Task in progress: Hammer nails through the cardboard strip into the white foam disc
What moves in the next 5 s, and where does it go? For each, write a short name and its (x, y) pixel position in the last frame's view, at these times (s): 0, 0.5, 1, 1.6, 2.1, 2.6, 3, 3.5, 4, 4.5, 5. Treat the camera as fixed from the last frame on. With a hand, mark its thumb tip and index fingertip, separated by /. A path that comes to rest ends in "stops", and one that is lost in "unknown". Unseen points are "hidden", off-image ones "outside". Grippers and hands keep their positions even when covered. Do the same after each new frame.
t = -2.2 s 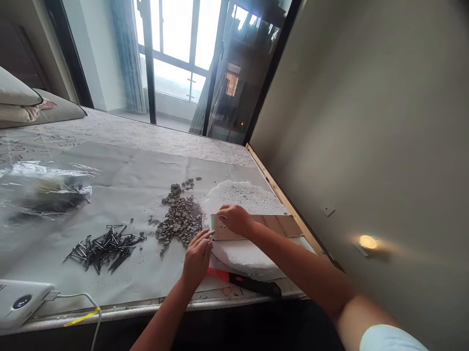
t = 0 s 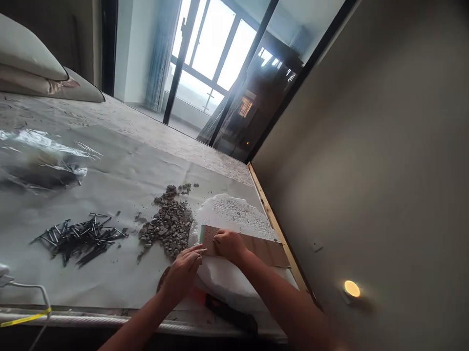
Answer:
small bunch of dark nails: (200, 253) (198, 252) (206, 252) (207, 255) (208, 254) (206, 263) (210, 253) (208, 254) (205, 254) (205, 251) (206, 263)
single dark nail: hidden hidden hidden hidden (225, 229) (209, 255) hidden hidden hidden hidden hidden
single dark nail: hidden hidden hidden hidden hidden hidden hidden hidden hidden (220, 232) (208, 258)
left hand: (201, 256)/(208, 254) (199, 257)/(206, 255) (204, 259)/(211, 257) (207, 259)/(214, 258) (208, 256)/(213, 257) (212, 257)/(212, 263) (209, 258)/(214, 260) (207, 260)/(214, 254) (205, 260)/(213, 253) (204, 256)/(210, 253) (210, 262)/(207, 266)
right hand: (218, 240)/(217, 244) (218, 243)/(215, 244) (221, 245)/(220, 247) (224, 241)/(224, 241) (228, 228)/(226, 231) (213, 250)/(212, 252) (228, 244)/(227, 249) (224, 244)/(222, 244) (221, 240)/(221, 240) (223, 233)/(221, 236) (208, 260)/(207, 257)

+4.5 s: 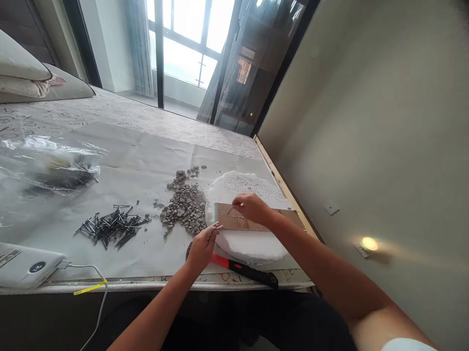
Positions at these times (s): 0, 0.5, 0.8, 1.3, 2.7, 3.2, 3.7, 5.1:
small bunch of dark nails: (218, 228) (220, 238) (219, 238) (223, 238) (216, 249) (218, 254) (222, 255) (216, 246)
single dark nail: (230, 210) (221, 233) hidden hidden hidden hidden hidden hidden
left hand: (218, 232)/(223, 229) (224, 236)/(222, 240) (223, 237)/(222, 239) (226, 239)/(229, 234) (233, 251)/(230, 254) (238, 260)/(233, 261) (241, 267)/(233, 267) (229, 248)/(227, 251)
right hand: (232, 210)/(231, 213) (222, 235)/(220, 233) (238, 222)/(237, 230) (249, 237)/(244, 244) (231, 250)/(232, 258) (233, 258)/(235, 269) (235, 266)/(240, 274) (241, 261)/(237, 252)

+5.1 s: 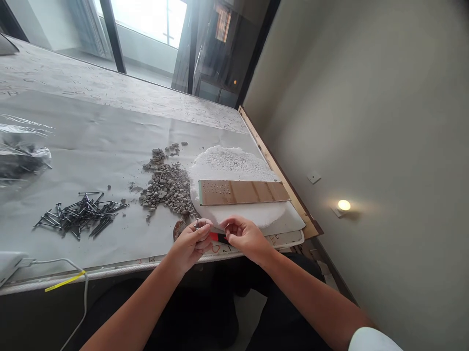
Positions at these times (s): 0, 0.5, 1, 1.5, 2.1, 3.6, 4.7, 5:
small bunch of dark nails: (197, 225) (193, 222) (192, 223) (191, 221) (190, 221) (188, 225) (185, 223) (193, 223)
left hand: (211, 225)/(210, 228) (207, 222)/(205, 227) (206, 221)/(204, 225) (204, 220)/(202, 223) (205, 220)/(203, 223) (201, 223)/(200, 225) (199, 222)/(198, 224) (194, 212)/(199, 220)
right hand: (225, 236)/(220, 228) (225, 235)/(220, 231) (233, 219)/(226, 218) (226, 192)/(223, 193) (226, 195)/(224, 199) (214, 200)/(214, 193) (216, 191)/(217, 191) (215, 181)/(215, 183)

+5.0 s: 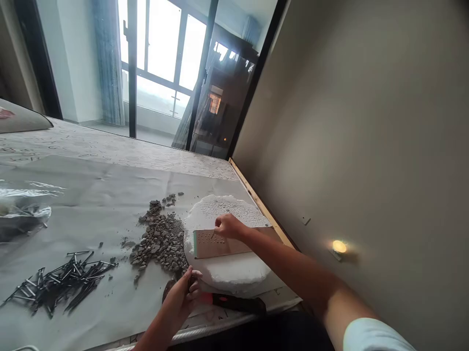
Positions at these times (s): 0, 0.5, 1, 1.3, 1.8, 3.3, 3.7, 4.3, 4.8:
small bunch of dark nails: (193, 280) (199, 292) (196, 291) (190, 288) (191, 286) (195, 292) (197, 287) stops
single dark nail: (213, 234) (202, 283) hidden hidden hidden hidden hidden hidden hidden
left hand: (195, 267)/(198, 277) (203, 280)/(201, 284) (200, 277)/(201, 281) (191, 273)/(195, 280) (193, 274)/(195, 282) (198, 277)/(204, 280) stops
right hand: (215, 232)/(215, 234) (207, 281)/(209, 284) (208, 263)/(209, 265) (224, 243)/(223, 245) (221, 245)/(221, 244) (229, 243)/(229, 247) (227, 245)/(225, 247) (224, 241)/(225, 240) (211, 262)/(210, 261)

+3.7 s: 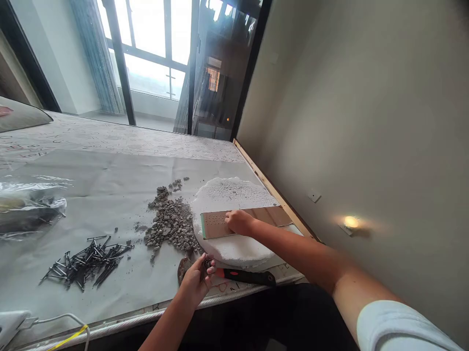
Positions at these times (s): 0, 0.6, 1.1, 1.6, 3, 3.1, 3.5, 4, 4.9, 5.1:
small bunch of dark nails: (205, 264) (206, 265) (208, 266) (206, 269) (204, 269) (206, 268) (209, 267) (209, 268) (199, 274) (183, 270)
left hand: (207, 256)/(210, 257) (206, 255)/(211, 257) (209, 256)/(213, 256) (208, 255)/(212, 258) (208, 256)/(211, 260) (208, 257)/(211, 260) (208, 257)/(212, 259) (209, 257)/(212, 259) (202, 263)/(206, 264) (187, 261)/(187, 264)
right hand: (232, 225)/(230, 227) (229, 221)/(230, 221) (217, 241)/(215, 240) (235, 222)/(236, 226) (238, 222)/(235, 224) (235, 223)/(235, 223) (235, 221)/(233, 220) (236, 218)/(232, 213) (226, 289)/(216, 290) (248, 287)/(243, 290)

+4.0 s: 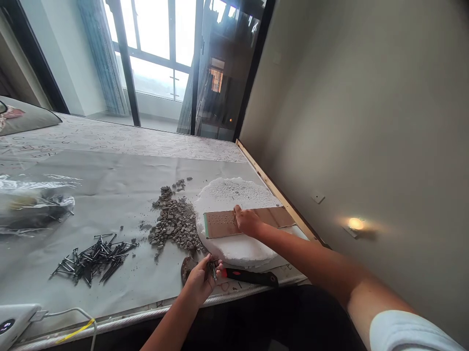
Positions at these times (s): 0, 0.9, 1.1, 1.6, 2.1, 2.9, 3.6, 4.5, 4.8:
claw hammer with red and black handle: (226, 273) (226, 273) (226, 273) (225, 275) (217, 284) (226, 273) (260, 237) (251, 241) (250, 240)
small bunch of dark nails: (213, 266) (203, 272) (187, 268) (165, 261) (167, 262) (190, 248) (211, 234) (208, 224) (211, 224)
left hand: (212, 256)/(215, 257) (205, 261)/(210, 262) (191, 260)/(191, 262) (168, 265)/(170, 260) (169, 267)/(170, 262) unknown
right hand: (239, 218)/(235, 212) (230, 287)/(220, 288) (251, 286)/(246, 289) (262, 284)/(251, 276) (248, 306)/(238, 289) (255, 308)/(257, 296) (278, 264)/(280, 260) (267, 266)/(267, 262) (266, 267)/(265, 262)

